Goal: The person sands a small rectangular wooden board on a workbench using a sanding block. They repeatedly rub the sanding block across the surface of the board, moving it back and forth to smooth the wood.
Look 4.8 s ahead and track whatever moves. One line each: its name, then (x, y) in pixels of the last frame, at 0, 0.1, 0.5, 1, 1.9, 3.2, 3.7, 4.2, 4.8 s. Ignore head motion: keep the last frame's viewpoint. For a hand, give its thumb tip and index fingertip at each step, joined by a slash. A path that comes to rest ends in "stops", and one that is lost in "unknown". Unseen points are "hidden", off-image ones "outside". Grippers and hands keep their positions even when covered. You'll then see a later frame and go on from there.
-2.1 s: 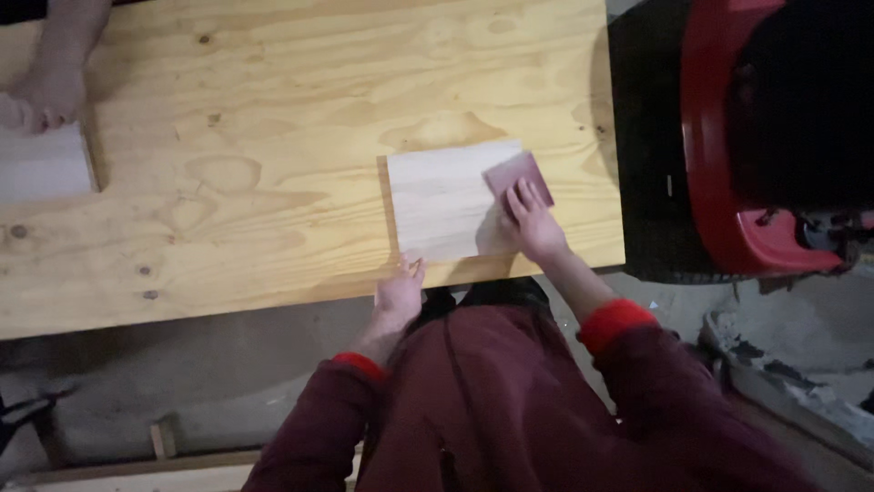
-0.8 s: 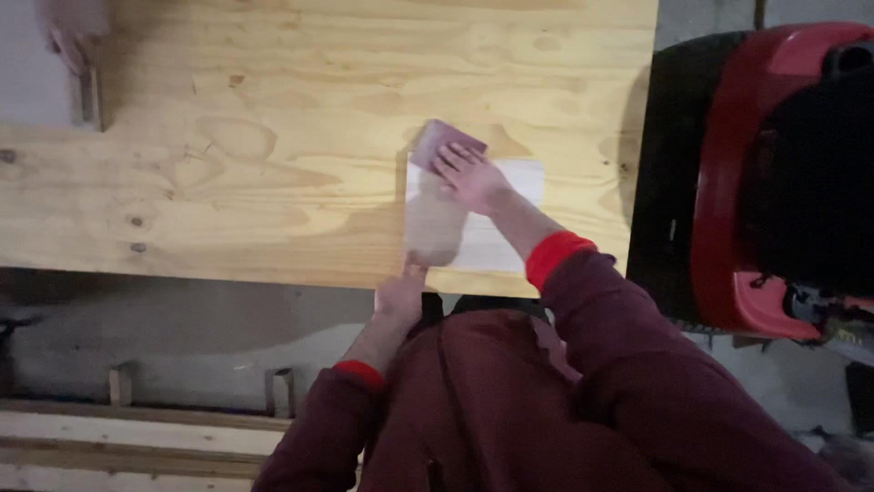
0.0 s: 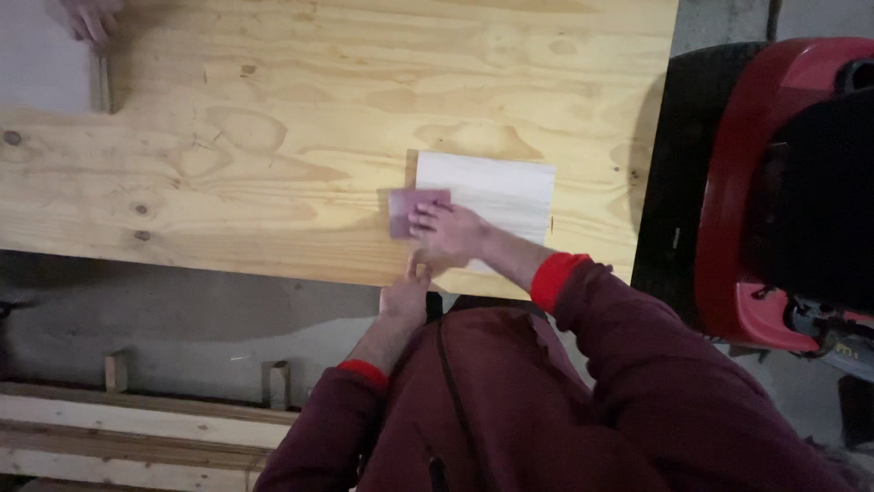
maroon sanding block: (419, 215) (422, 185) (433, 204) (443, 167) (465, 163) (477, 168) (469, 237) (479, 207) (500, 161)
right hand: (432, 236)/(416, 222) (438, 201)/(422, 184) (435, 242)/(420, 224) (441, 204)/(426, 188) (455, 205)/(445, 183) (468, 206)/(458, 184) (471, 268)/(456, 252) (476, 246)/(463, 226) (488, 203)/(481, 180)

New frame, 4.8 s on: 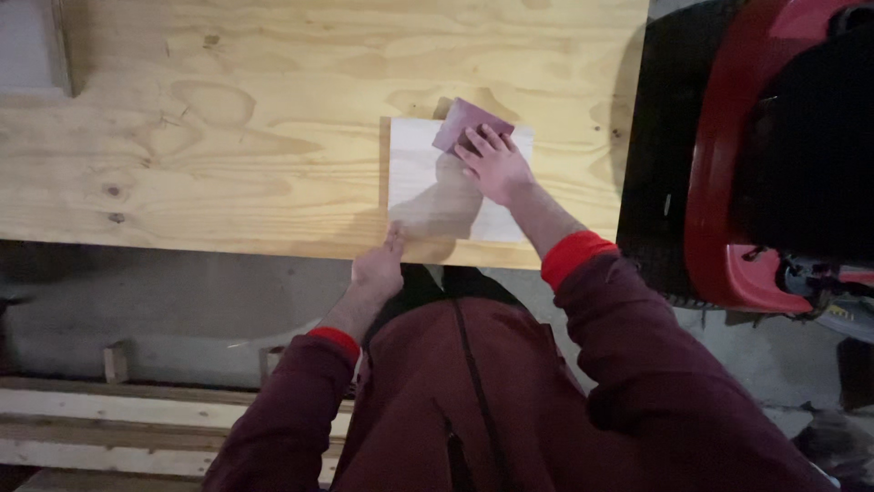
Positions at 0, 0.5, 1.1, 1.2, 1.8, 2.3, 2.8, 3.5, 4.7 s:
maroon sanding block: (472, 131) (465, 213) (475, 199) (475, 213) (480, 142) (497, 214) (514, 126) (477, 230) (523, 134)
right hand: (462, 175)/(455, 152) (474, 248)/(454, 229) (477, 234)/(458, 216) (481, 248)/(459, 229) (472, 187)/(464, 159) (492, 254)/(483, 229) (494, 165)/(499, 138) (477, 267)/(463, 246) (500, 176)/(512, 143)

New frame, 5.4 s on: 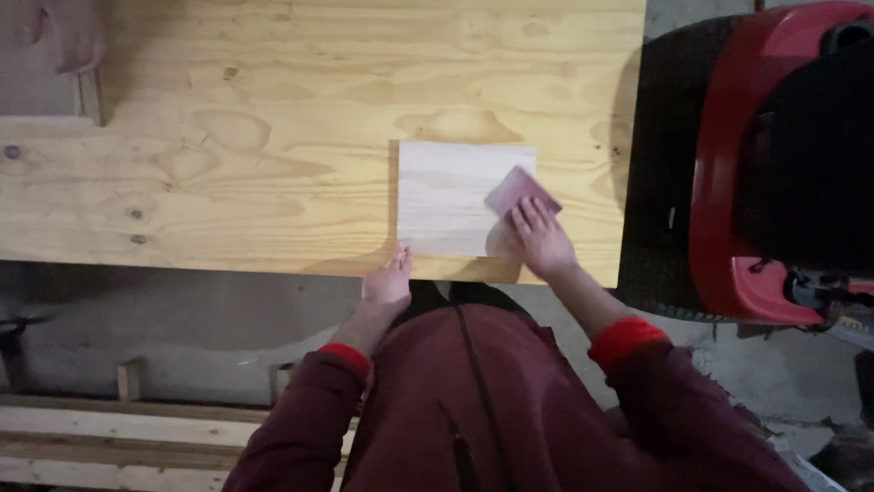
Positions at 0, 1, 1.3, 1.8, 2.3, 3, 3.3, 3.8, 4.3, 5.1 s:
maroon sanding block: (523, 201) (402, 189) (403, 192) (489, 145) (507, 243) (507, 240) (526, 201) (497, 148) (413, 200) (520, 243)
left hand: (399, 282)/(409, 250) (400, 281)/(412, 257) (398, 280)/(410, 254) (405, 283)/(411, 257) (410, 280)/(411, 249) (409, 277)/(404, 242) (405, 271)/(385, 231) (378, 274)/(348, 241) (369, 278)/(357, 257) (413, 275)/(393, 238)
right hand: (513, 240)/(511, 208) (412, 224)/(395, 206) (409, 228)/(393, 211) (476, 183)/(472, 157) (505, 279)/(491, 256) (509, 274)/(494, 253) (517, 237)/(512, 210) (475, 175)/(475, 145) (399, 227)/(388, 211) (510, 278)/(489, 257)

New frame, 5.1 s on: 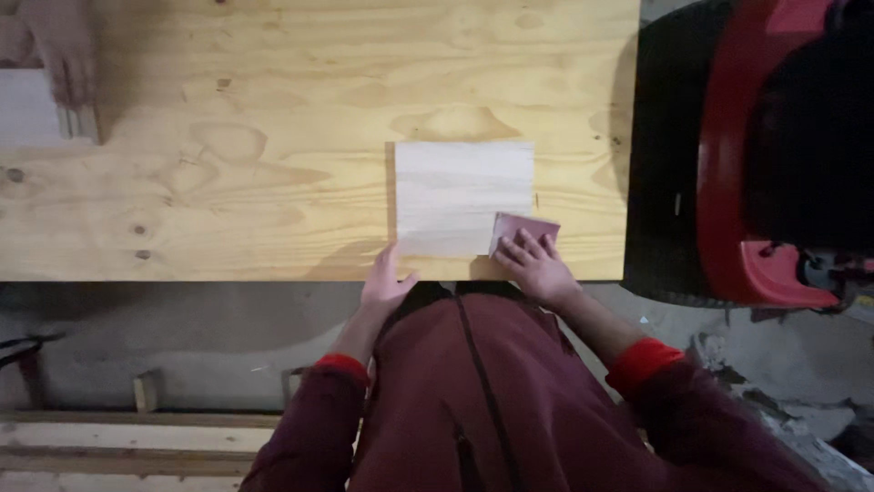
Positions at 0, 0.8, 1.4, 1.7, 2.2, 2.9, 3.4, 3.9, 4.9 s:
maroon sanding block: (524, 239) (532, 148) (415, 156) (400, 207) (398, 207) (404, 164) (402, 223) (416, 140) (440, 134)
left hand: (418, 276)/(395, 240) (427, 288)/(414, 245) (427, 285)/(415, 248) (424, 268)/(423, 249) (426, 277)/(433, 256) (424, 278)/(431, 251) (427, 276)/(433, 253) (420, 283)/(426, 252) (481, 243)/(491, 234)
right hand: (516, 274)/(493, 254) (507, 182)/(511, 152) (407, 193)/(395, 174) (410, 244)/(394, 241) (409, 218)/(388, 221) (415, 187)/(390, 189) (427, 235)/(395, 249) (420, 167)/(394, 156) (453, 159)/(422, 146)

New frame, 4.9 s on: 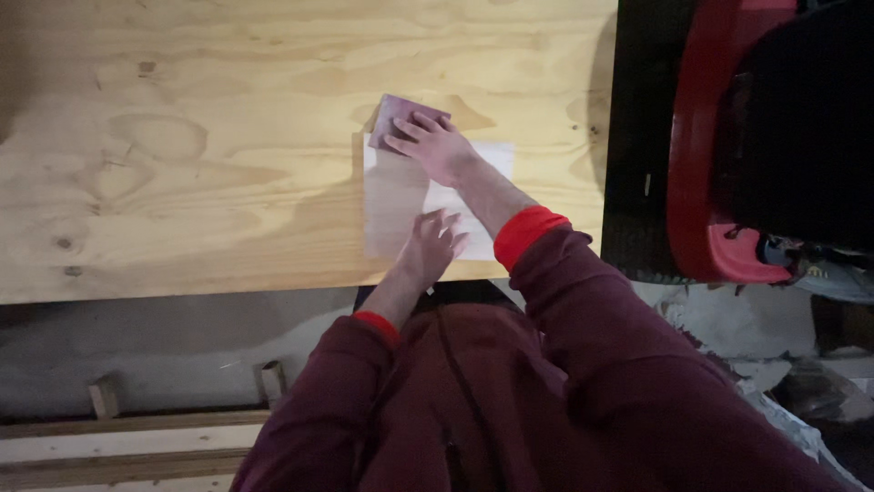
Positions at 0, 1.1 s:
maroon sanding block: (408, 127) (509, 231)
left hand: (456, 244)/(467, 235) (437, 255)/(441, 226)
right hand: (424, 156)/(388, 142) (512, 265)/(487, 242)

